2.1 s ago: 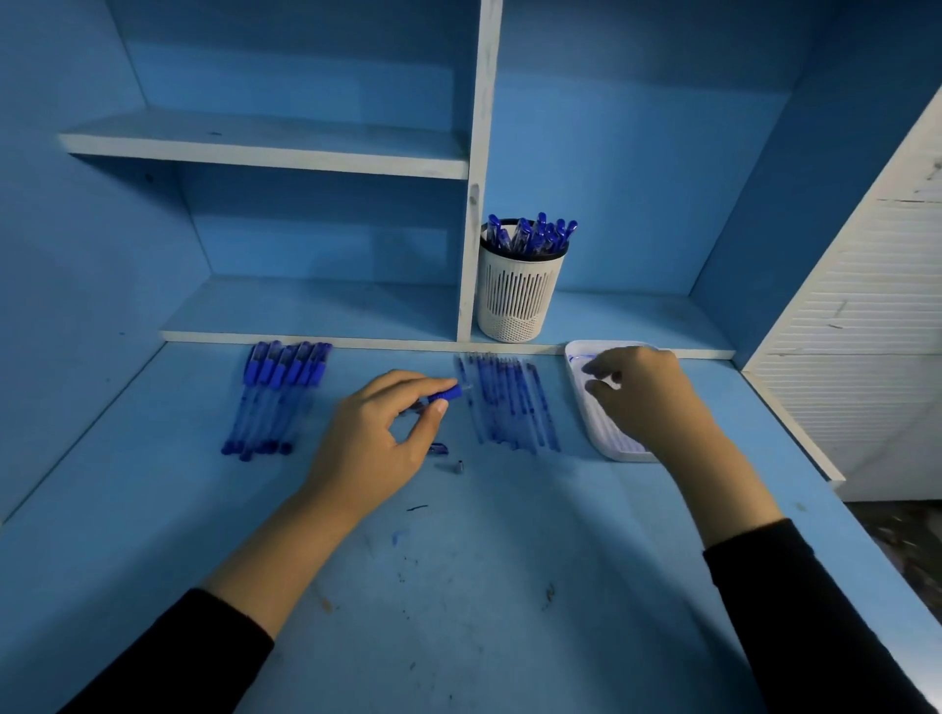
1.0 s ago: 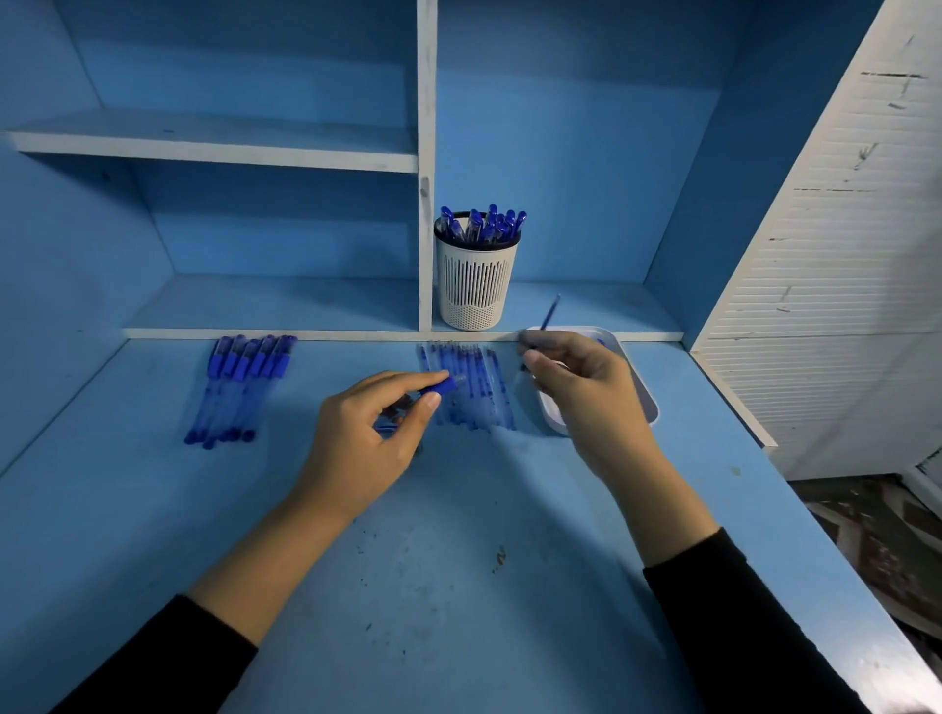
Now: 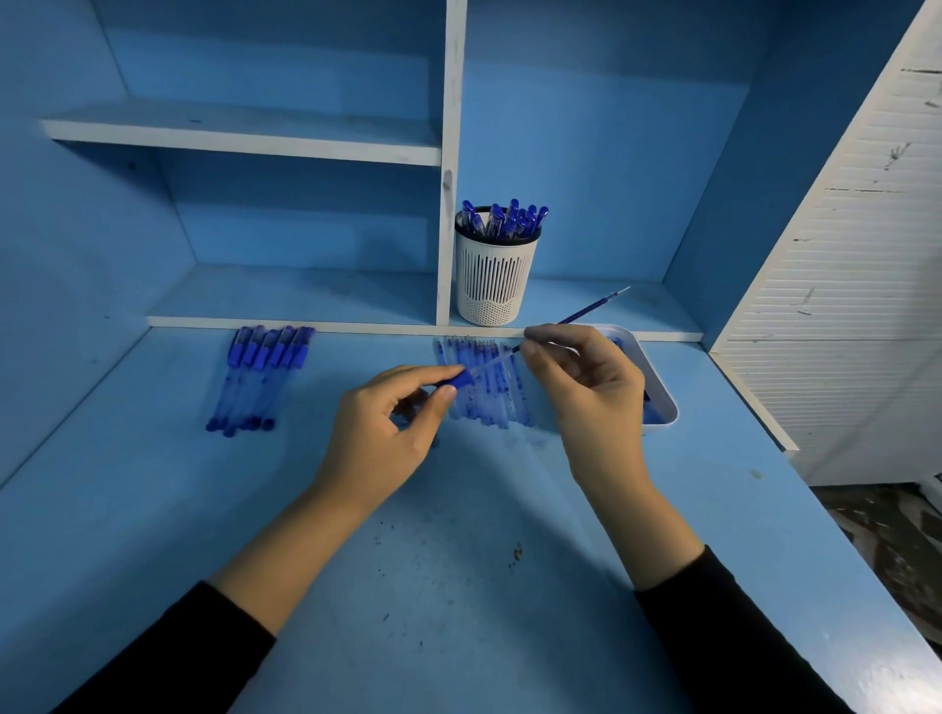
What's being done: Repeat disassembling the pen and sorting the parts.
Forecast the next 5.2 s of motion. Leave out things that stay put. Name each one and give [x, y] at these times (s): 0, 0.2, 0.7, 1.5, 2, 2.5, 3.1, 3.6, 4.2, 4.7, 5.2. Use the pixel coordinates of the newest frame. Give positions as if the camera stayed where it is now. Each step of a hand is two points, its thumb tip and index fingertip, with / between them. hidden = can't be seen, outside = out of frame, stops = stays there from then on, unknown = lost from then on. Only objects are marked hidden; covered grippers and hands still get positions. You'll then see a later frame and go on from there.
blue pen with clear barrel: [433, 390] [430, 391] [431, 393] [429, 401] [401, 400] [378, 401] [389, 414] [392, 415] [392, 416] [392, 415] [383, 405]
blue ink refill: [553, 327] [551, 327] [536, 348] [479, 375] [443, 382] hidden hidden hidden hidden hidden hidden
small metal pen tip: [435, 440] [435, 440] [435, 440] [435, 440] [435, 440] [447, 421] [444, 406] [450, 406] [443, 409] [448, 407] [435, 392]
left hand: [447, 387]/[460, 366] [445, 387]/[458, 365] [447, 389]/[460, 366] [440, 398]/[456, 376] [414, 399]/[427, 379] [394, 401]/[409, 380] [408, 415]/[423, 399] [410, 415]/[425, 398] [411, 416]/[426, 399] [408, 417]/[423, 399] [397, 405]/[412, 387]
right hand: [528, 350]/[530, 339] [525, 355]/[526, 342] [522, 354]/[527, 344] [514, 361]/[505, 350] [479, 390]/[466, 364] [451, 420]/[444, 416] [450, 406]/[448, 408] [452, 415]/[447, 398] [446, 412]/[443, 407] [450, 415]/[446, 404] [437, 407]/[445, 389]

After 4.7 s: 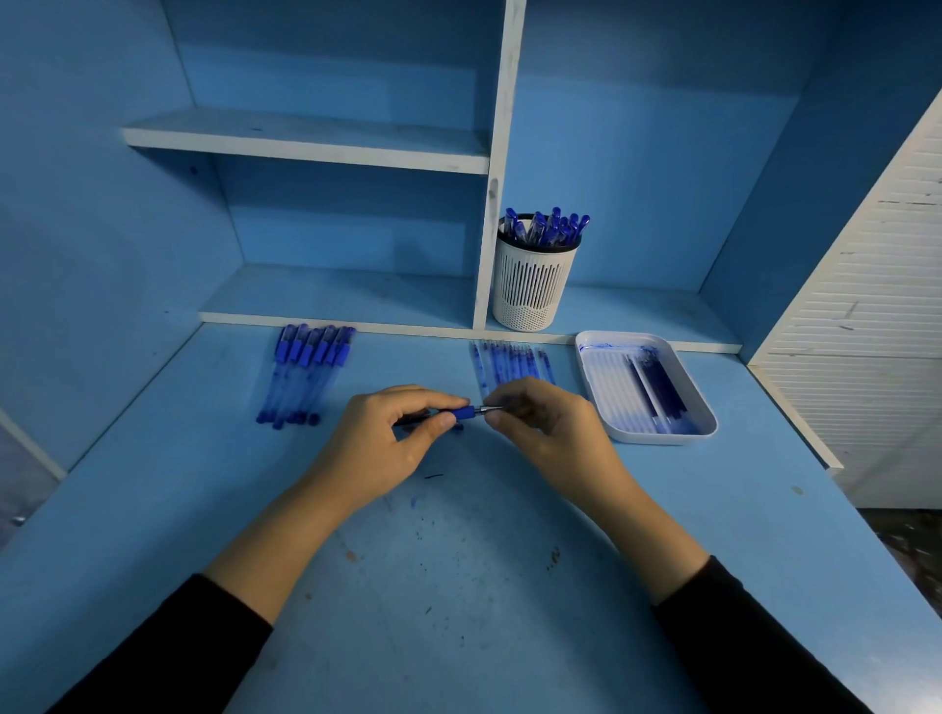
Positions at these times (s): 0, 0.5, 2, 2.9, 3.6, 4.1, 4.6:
blue pen with clear barrel: [434, 415] [427, 404] [427, 417] [462, 390] [585, 153] [541, 234] hidden
small metal pen tip: [489, 409] [477, 394] [472, 415] hidden hidden hidden hidden
blue and clear pen cap: [450, 427] [450, 427] [490, 415] [512, 377] [618, 112] [554, 219] hidden
left hand: [450, 417]/[465, 400] [439, 405]/[455, 388] [436, 418]/[456, 404] [466, 395]/[473, 371] [449, 372]/[440, 342] [450, 368]/[441, 338] [330, 369]/[333, 355]
right hand: [490, 417]/[487, 407] [479, 409]/[486, 392] [483, 422]/[478, 406] [510, 384]/[509, 355] [616, 125]/[625, 109] [549, 212]/[549, 214] [421, 386]/[418, 363]

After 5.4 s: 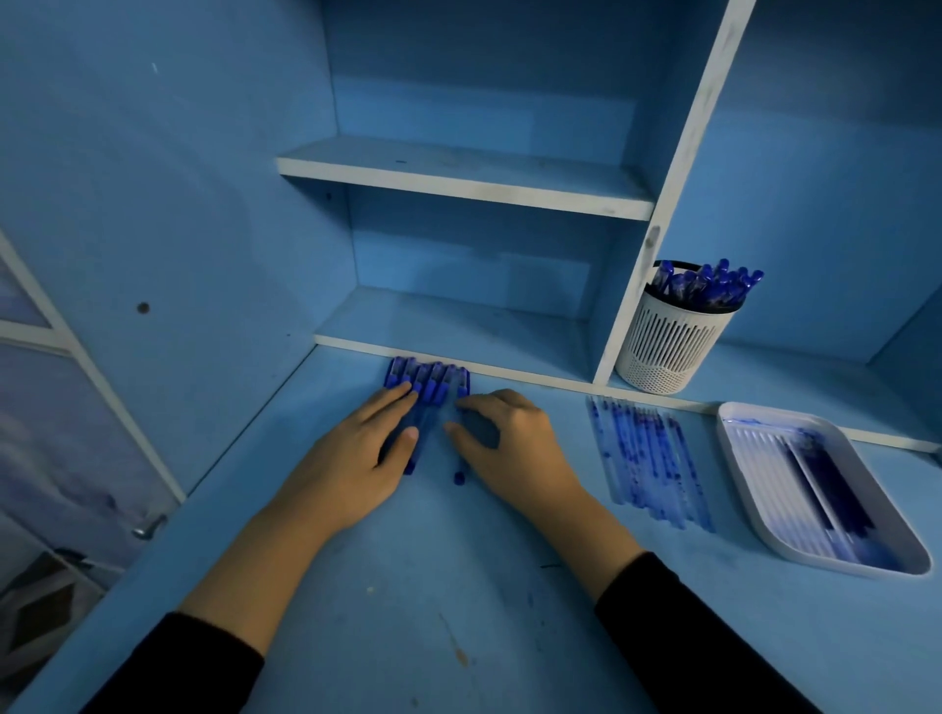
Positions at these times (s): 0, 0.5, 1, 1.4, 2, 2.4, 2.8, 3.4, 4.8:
blue pen with clear barrel: [462, 421] [491, 428] [549, 458] [575, 459] [624, 499] [628, 503] [614, 499] [614, 502] [560, 487]
blue and clear pen cap: [464, 381] [471, 388] [520, 379] [543, 370] [632, 443] [641, 452] [631, 448] [643, 435] [549, 512]
left hand: [410, 424]/[414, 379] [409, 424]/[416, 384] [517, 431]/[512, 379] [550, 426]/[535, 364] [596, 483]/[618, 437] [620, 483]/[638, 453] [589, 471]/[618, 439] [597, 471]/[620, 423] [553, 477]/[566, 464]
right hand: [449, 425]/[456, 402] [502, 436]/[486, 413] [554, 467]/[549, 441] [572, 469]/[565, 440] [648, 433]/[645, 411] [646, 443]/[647, 438] [641, 441]/[642, 434] [662, 418]/[660, 406] [601, 472]/[599, 467]

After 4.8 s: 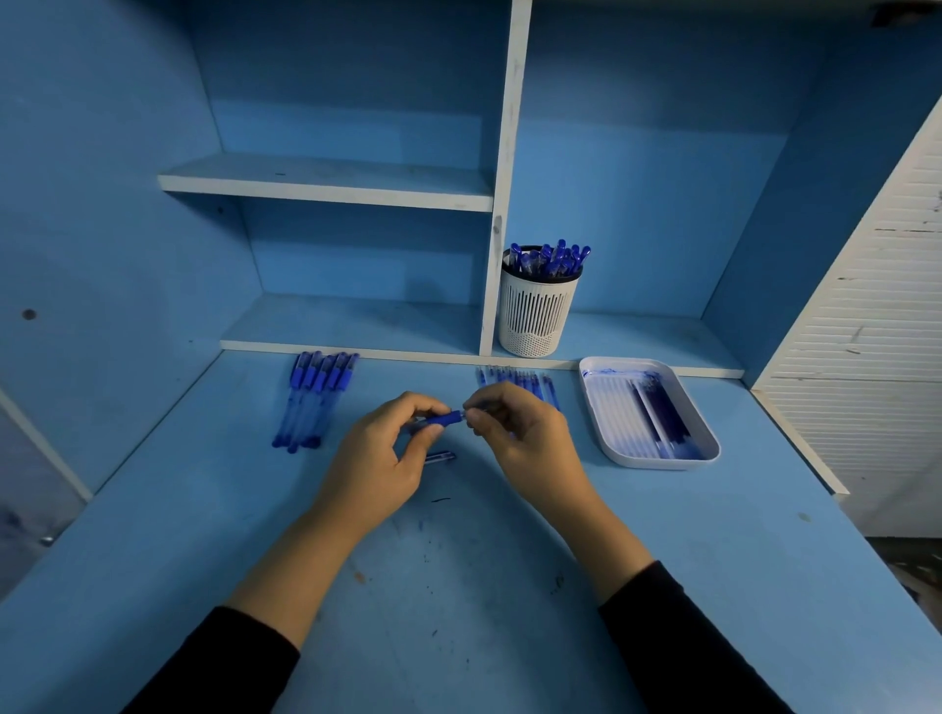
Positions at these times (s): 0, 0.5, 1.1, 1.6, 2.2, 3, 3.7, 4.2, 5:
blue pen with clear barrel: [424, 424] [427, 425] [427, 426] [428, 428] [421, 421] [418, 421] [416, 422] [414, 404] [419, 379]
small metal pen tip: [467, 415] [470, 418] [470, 419] [475, 421] [495, 408] [454, 481] stops
empty clear pen refill: hidden hidden hidden hidden [465, 412] [465, 411] [486, 391] [529, 355] [481, 397]
left hand: [435, 428]/[444, 415] [437, 427]/[446, 418] [437, 429]/[448, 416] [440, 430]/[449, 420] [430, 423]/[439, 414] [428, 423]/[438, 413] [430, 419]/[437, 411] [425, 406]/[434, 393] [429, 381]/[439, 370]
right hand: [470, 416]/[466, 411] [473, 413]/[471, 412] [469, 418]/[472, 419] [471, 435]/[471, 409] [493, 416]/[489, 406] [468, 437]/[476, 412] [536, 381]/[537, 357] [530, 358]/[526, 338] [470, 389]/[474, 377]

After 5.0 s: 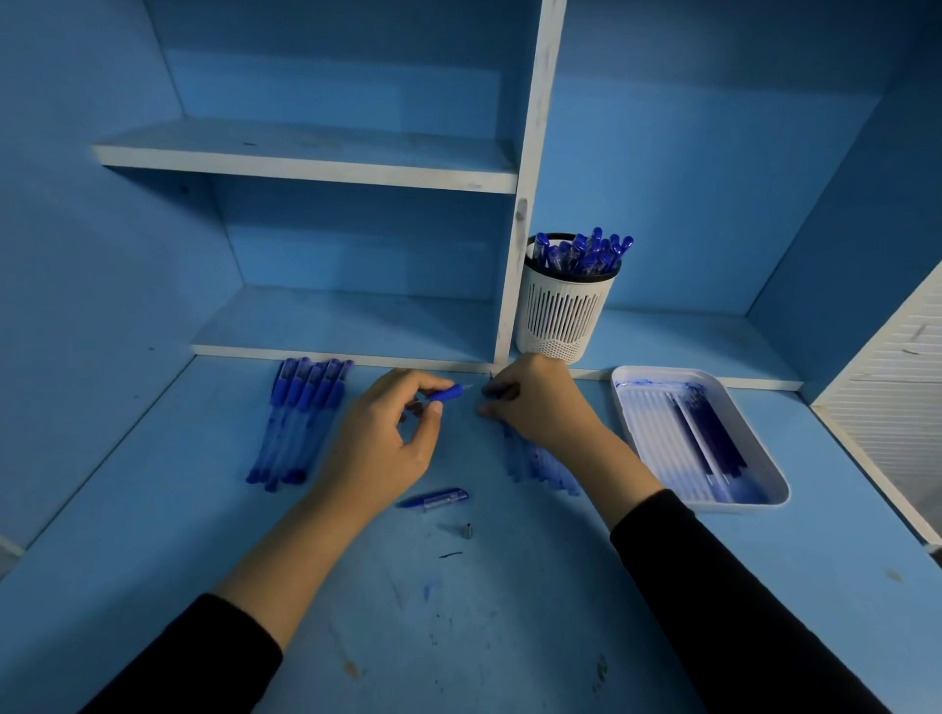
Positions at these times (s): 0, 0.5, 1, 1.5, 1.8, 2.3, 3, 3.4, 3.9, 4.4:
blue pen with clear barrel: [424, 400] [428, 407] [514, 443] [512, 450] [506, 449] [510, 450] [506, 453] [490, 459] [434, 455] [409, 460]
small metal pen tip: [467, 530] [467, 530] [467, 530] [467, 530] [467, 530] [467, 530] [467, 530] [467, 530] [467, 530] [507, 450]
blue ink refill: hidden hidden [688, 433] [647, 400] [635, 409] [618, 419] [575, 429] [550, 441] [495, 436] [472, 447]
left hand: [435, 402]/[447, 389] [438, 409]/[451, 395] [528, 445]/[540, 425] [522, 452]/[538, 433] [518, 449]/[534, 429] [520, 453]/[537, 429] [515, 454]/[532, 431] [502, 458]/[517, 435] [448, 455]/[464, 430] [418, 460]/[438, 441]
right hand: [483, 405]/[488, 389] [584, 383]/[564, 373] [705, 450]/[684, 444] [668, 423]/[642, 404] [630, 412]/[641, 403] [624, 411]/[634, 411] [611, 422]/[605, 412] [578, 442]/[572, 431] [505, 499]/[506, 478] [515, 456]/[512, 449]

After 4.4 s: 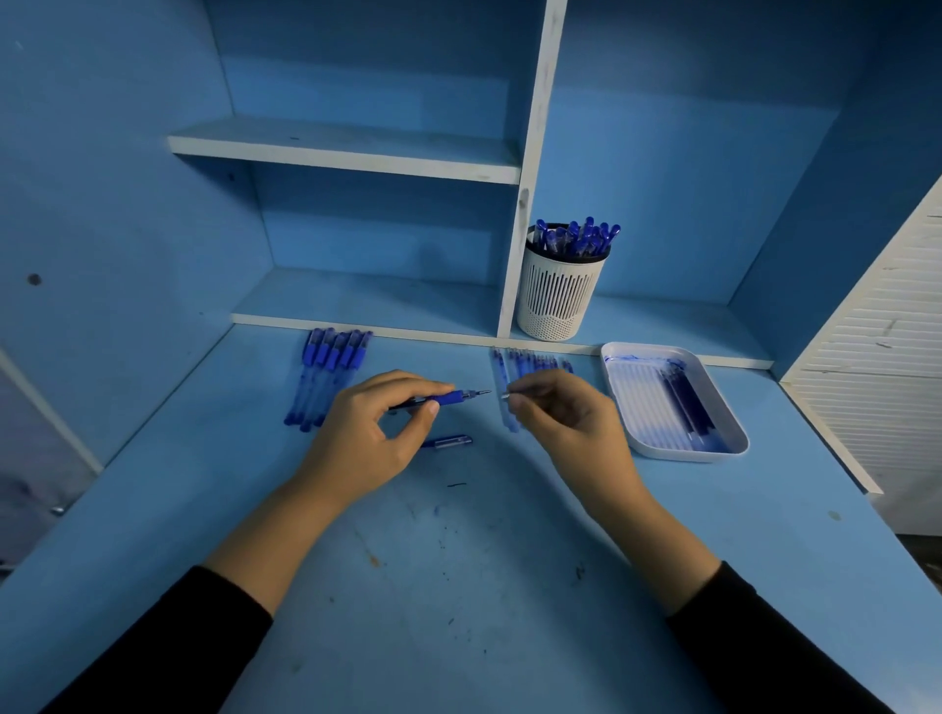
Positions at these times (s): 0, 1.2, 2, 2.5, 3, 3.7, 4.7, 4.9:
blue pen with clear barrel: [424, 402] [439, 417] [439, 418] [420, 399] [406, 394] [419, 401] [437, 419] [438, 422]
blue and clear pen cap: [452, 441] [452, 441] [452, 441] [452, 441] [445, 440] [509, 400] [499, 421] [499, 425]
small metal pen tip: [506, 396] [494, 415] [494, 416] [473, 390] [457, 382] [470, 396] [483, 420] hidden
left hand: [432, 402]/[449, 387] [446, 418]/[465, 405] [445, 419]/[466, 406] [428, 400]/[445, 386] [416, 398]/[430, 382] [425, 407]/[443, 390] [428, 415]/[457, 404] [427, 419]/[459, 408]
right hand: [512, 401]/[510, 394] [494, 425]/[491, 400] [493, 431]/[491, 405] [474, 432]/[484, 402] [467, 438]/[451, 430] [528, 396]/[510, 390] [494, 428]/[490, 408] [493, 433]/[488, 411]

